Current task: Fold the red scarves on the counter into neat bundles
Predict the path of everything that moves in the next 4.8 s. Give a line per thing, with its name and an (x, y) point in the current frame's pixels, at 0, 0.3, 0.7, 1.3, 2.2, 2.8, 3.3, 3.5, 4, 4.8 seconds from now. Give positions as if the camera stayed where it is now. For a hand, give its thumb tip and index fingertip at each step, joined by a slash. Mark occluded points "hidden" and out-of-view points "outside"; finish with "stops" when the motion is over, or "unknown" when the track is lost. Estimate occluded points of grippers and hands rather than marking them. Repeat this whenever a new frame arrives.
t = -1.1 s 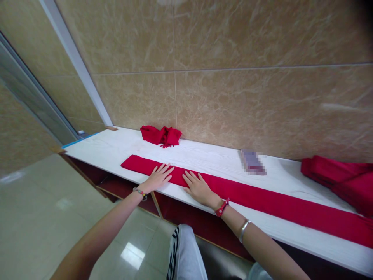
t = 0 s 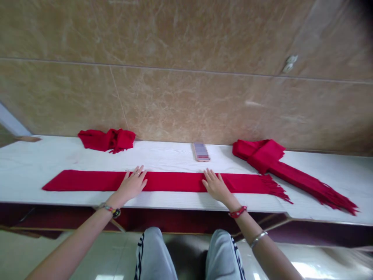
left hand: (146, 180)/(148, 172) (179, 183)/(181, 173) (179, 182)/(181, 172) (168, 186)/(168, 175) (62, 184)/(58, 178) (88, 183)/(89, 175) (142, 182)/(143, 172) (146, 184)/(148, 173) (190, 184)/(189, 172) (196, 190)/(197, 178)
right hand: (204, 183)/(203, 173) (216, 183)/(212, 173) (251, 182)/(248, 175) (230, 183)/(228, 174) (169, 188)/(165, 178) (155, 187)/(152, 178) (158, 185)/(157, 174) (174, 185)/(171, 174) (216, 180)/(213, 170) (229, 186)/(225, 175)

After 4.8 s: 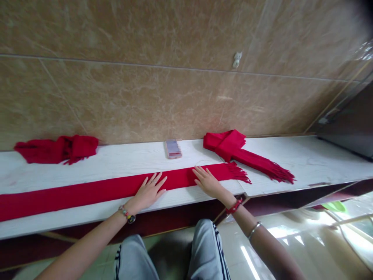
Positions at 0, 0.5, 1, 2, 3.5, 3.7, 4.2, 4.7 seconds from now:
left hand: (165, 190)/(166, 178) (145, 195)/(147, 183) (159, 185)/(161, 186) (167, 188)/(166, 179) (160, 184)/(163, 173) (159, 184)/(163, 173) (168, 183)/(170, 174) (200, 181)/(200, 178)
right hand: (196, 180)/(193, 171) (172, 189)/(166, 182) (174, 182)/(173, 183) (178, 186)/(173, 185) (177, 180)/(175, 171) (208, 176)/(203, 170) (219, 174)/(214, 172) (230, 174)/(224, 176)

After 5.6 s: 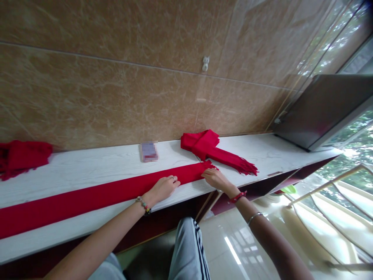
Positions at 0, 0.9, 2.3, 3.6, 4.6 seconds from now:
left hand: (174, 186)/(177, 187) (177, 185)/(181, 182) outside outside outside
right hand: (205, 176)/(203, 178) (206, 175)/(205, 179) (90, 209)/(83, 200) outside outside

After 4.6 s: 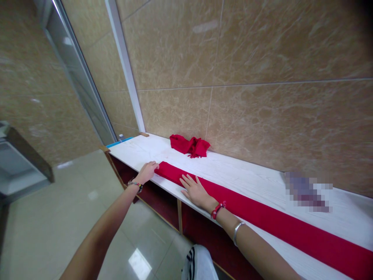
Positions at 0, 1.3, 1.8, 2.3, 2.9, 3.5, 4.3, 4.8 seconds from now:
long red fringed scarf: (271, 222) (271, 222) (271, 222) (271, 222) (271, 222) (271, 222) (271, 213) (273, 211)
left hand: (153, 168)/(159, 169) (197, 183)/(201, 177) (289, 222)/(290, 209) (266, 212)/(271, 202) (254, 205)/(258, 196) (253, 207)/(256, 198) (219, 191)/(219, 181) (211, 186)/(223, 183)
right hand: (181, 192)/(180, 180) (282, 226)/(273, 208) (342, 249)/(331, 226) outside outside outside/(356, 243) outside/(371, 254) outside

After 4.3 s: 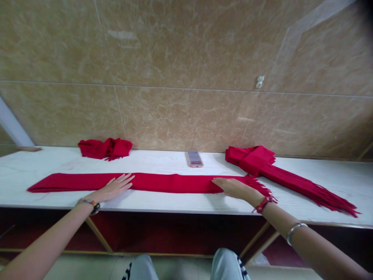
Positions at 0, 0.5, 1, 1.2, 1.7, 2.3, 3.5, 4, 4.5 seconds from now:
long red fringed scarf: (162, 183) (162, 181) (163, 180) (164, 177) (169, 168) (176, 152) (202, 146) (204, 146) (196, 143)
left hand: (131, 186)/(134, 177) (120, 184)/(134, 176) (129, 182)/(135, 176) (130, 175)/(134, 173) (144, 155)/(143, 157) (180, 123)/(182, 126) (192, 131)/(192, 133) (205, 138)/(200, 136) (199, 128)/(198, 125)
right hand: (225, 188)/(212, 183) (224, 180)/(214, 177) (226, 181)/(217, 178) (229, 174)/(221, 172) (229, 156)/(227, 160) (179, 173)/(177, 175) (204, 135)/(205, 130) (210, 127)/(212, 122) unknown

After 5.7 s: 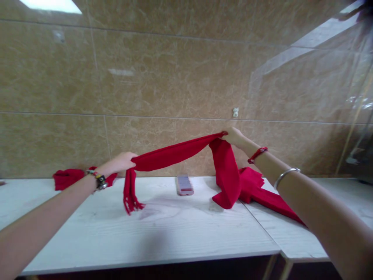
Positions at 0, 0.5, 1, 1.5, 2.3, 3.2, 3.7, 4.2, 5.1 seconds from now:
long red fringed scarf: (189, 149) (179, 194) (171, 208) (164, 212) (155, 212) (152, 214) stops
left hand: (134, 166)/(141, 165) (118, 187)/(122, 184) (105, 192)/(105, 193) (146, 208)/(149, 199) (115, 205)/(119, 197) (174, 214)/(176, 202) (175, 216)/(176, 203) (170, 222)/(173, 208) (209, 225)/(211, 221)
right hand: (221, 138)/(219, 138) (216, 188)/(214, 186) (214, 198)/(215, 202) (217, 207)/(214, 203) (210, 207)/(209, 203) (195, 207)/(191, 197) (244, 214)/(236, 209) unknown

